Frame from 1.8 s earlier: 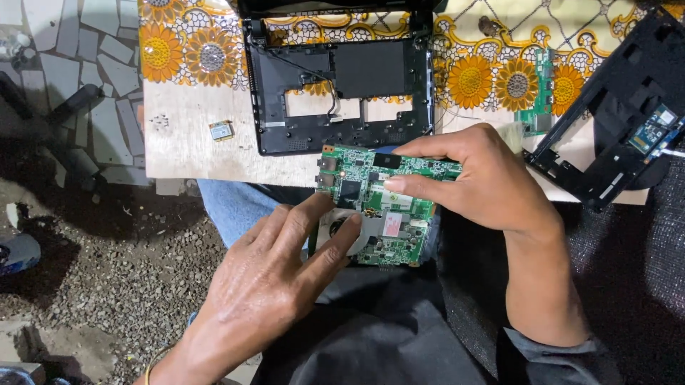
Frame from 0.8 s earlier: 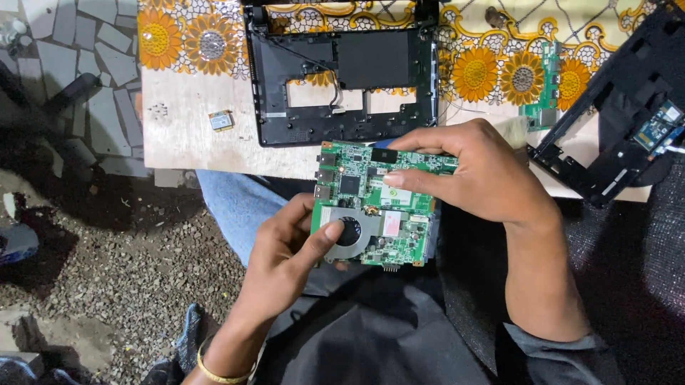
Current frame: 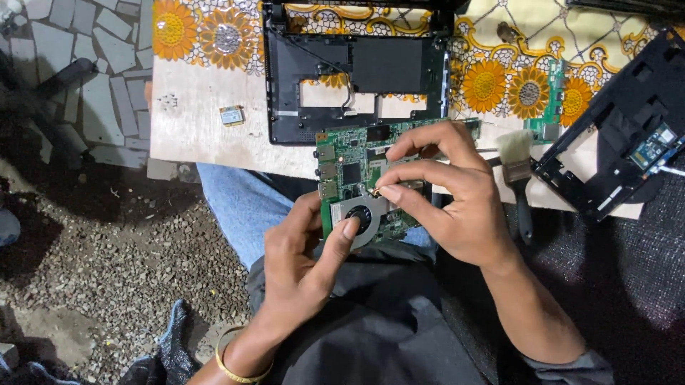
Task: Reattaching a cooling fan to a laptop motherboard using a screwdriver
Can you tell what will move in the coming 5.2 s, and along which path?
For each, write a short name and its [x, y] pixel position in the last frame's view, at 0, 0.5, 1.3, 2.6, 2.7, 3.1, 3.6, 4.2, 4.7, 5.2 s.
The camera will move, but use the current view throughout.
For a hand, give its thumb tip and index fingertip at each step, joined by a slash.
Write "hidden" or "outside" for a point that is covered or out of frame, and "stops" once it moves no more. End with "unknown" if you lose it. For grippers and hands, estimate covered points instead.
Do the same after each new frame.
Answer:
green motherboard with cooling fan: [375, 180] [377, 173] [385, 241] [389, 213] [388, 213] [389, 211] [389, 210] [389, 206] [389, 205] [381, 220]
left hand: [353, 226]/[347, 202] [356, 222]/[348, 193] [350, 283]/[346, 258] [346, 247]/[347, 215] [345, 244]/[348, 214] [349, 239]/[348, 219] [345, 236]/[351, 211] [346, 220]/[352, 200] [347, 216]/[347, 191] [347, 219]/[353, 198]
right hand: [386, 191]/[383, 184] [381, 195]/[388, 189] [385, 253]/[408, 196] [394, 239]/[410, 172] [395, 237]/[409, 168] [390, 234]/[412, 169] [386, 231]/[413, 178] [401, 233]/[412, 159] [399, 229]/[409, 167] [385, 247]/[393, 206]

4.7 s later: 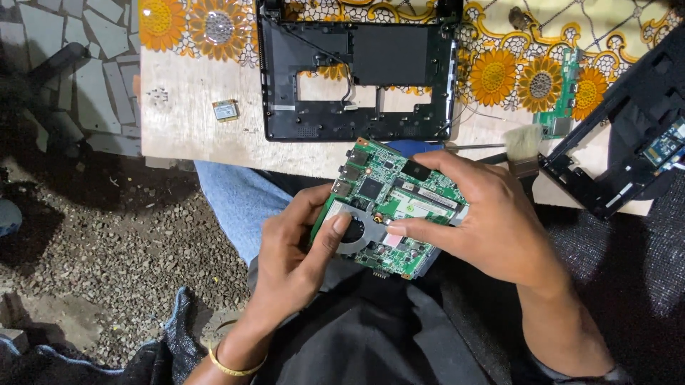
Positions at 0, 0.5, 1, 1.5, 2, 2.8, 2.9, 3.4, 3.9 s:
green motherboard with cooling fan: [390, 207] [381, 221] [378, 226] [388, 222] [392, 216] stops
small wireless card: [225, 109] [225, 109] [225, 109] [225, 109] [225, 109] [219, 109] [205, 108] stops
left hand: [346, 220]/[346, 193] [346, 222]/[353, 200] [255, 166]/[250, 152] [289, 159]/[289, 138] [291, 163]/[264, 129] [248, 154]/[217, 117] [241, 156]/[208, 118] [246, 157]/[214, 121] [266, 168]/[240, 128]
right hand: [400, 232]/[412, 167] [386, 248]/[394, 205] [374, 250]/[382, 218] [392, 239]/[394, 209] [395, 232]/[396, 202] [400, 231]/[400, 202] stops

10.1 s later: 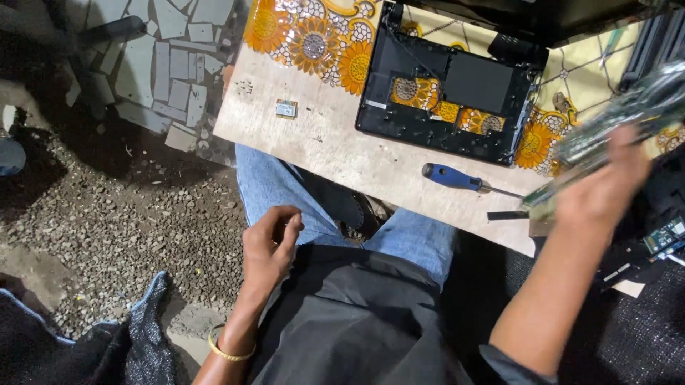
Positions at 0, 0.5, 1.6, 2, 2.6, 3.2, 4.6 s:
green motherboard with cooling fan: [615, 128] [400, 229] [375, 234] [389, 231] [538, 233] [481, 215] [419, 114]
blue-handled screwdriver: [475, 184] [475, 184] [475, 184] [475, 184] [486, 189] [380, 190] [284, 184]
left hand: [300, 220]/[302, 214] [387, 230]/[379, 209] [361, 231]/[352, 218] [379, 230]/[371, 216] [455, 198]/[469, 183] [350, 200]/[362, 187] [261, 218]/[262, 196]
right hand: [611, 136]/[619, 117] [396, 240]/[404, 216] [380, 248]/[383, 224] [394, 244]/[398, 221] [538, 243]/[554, 240] [478, 210]/[512, 214] [426, 124]/[451, 85]

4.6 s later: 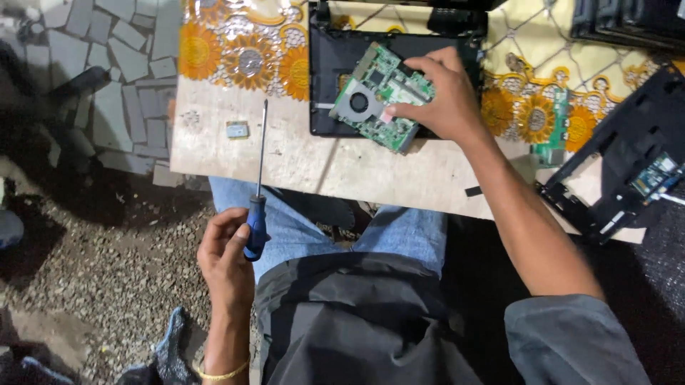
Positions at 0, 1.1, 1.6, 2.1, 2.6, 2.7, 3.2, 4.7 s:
blue-handled screwdriver: [258, 195] [242, 208] [291, 216] [339, 221] [353, 224] [353, 224] [352, 221] [350, 217]
tiny screw: hidden [287, 151] [345, 154] [405, 156] [422, 166] [425, 167] [420, 164] [419, 162]
left hand: [243, 232]/[240, 211] [237, 232]/[233, 224] [284, 245]/[280, 227] [325, 249]/[322, 234] [332, 254]/[333, 236] [333, 255]/[333, 236] [331, 243]/[333, 229] [332, 239]/[333, 224]
right hand: [393, 108]/[409, 64] [288, 148]/[285, 147] [385, 159]/[392, 146] [418, 157]/[419, 148] [426, 164]/[431, 163] [428, 164]/[432, 163] [426, 159]/[429, 163] [424, 161]/[421, 157]

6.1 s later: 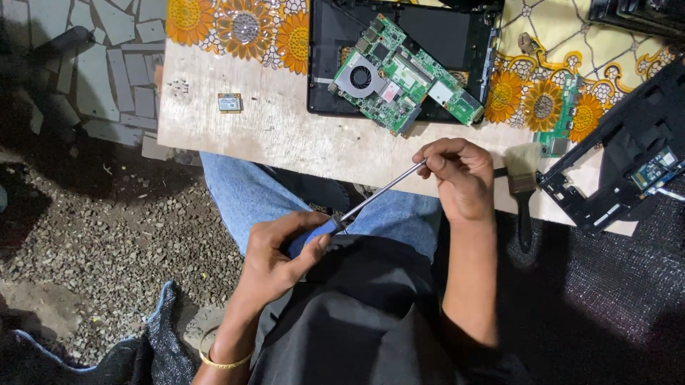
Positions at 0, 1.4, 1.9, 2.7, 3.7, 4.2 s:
blue-handled screwdriver: [349, 214] [354, 209] [353, 204] [277, 181] [315, 154] [321, 145]
left hand: [325, 236]/[330, 219] [328, 234]/[331, 216] [334, 236]/[333, 215] [268, 222]/[253, 197] [299, 200]/[295, 168] [307, 188]/[303, 158]
right hand: [434, 157]/[433, 153] [437, 148]/[430, 150] [446, 148]/[432, 147] [380, 93]/[413, 32] [377, 103]/[417, 50] [376, 100]/[416, 51]

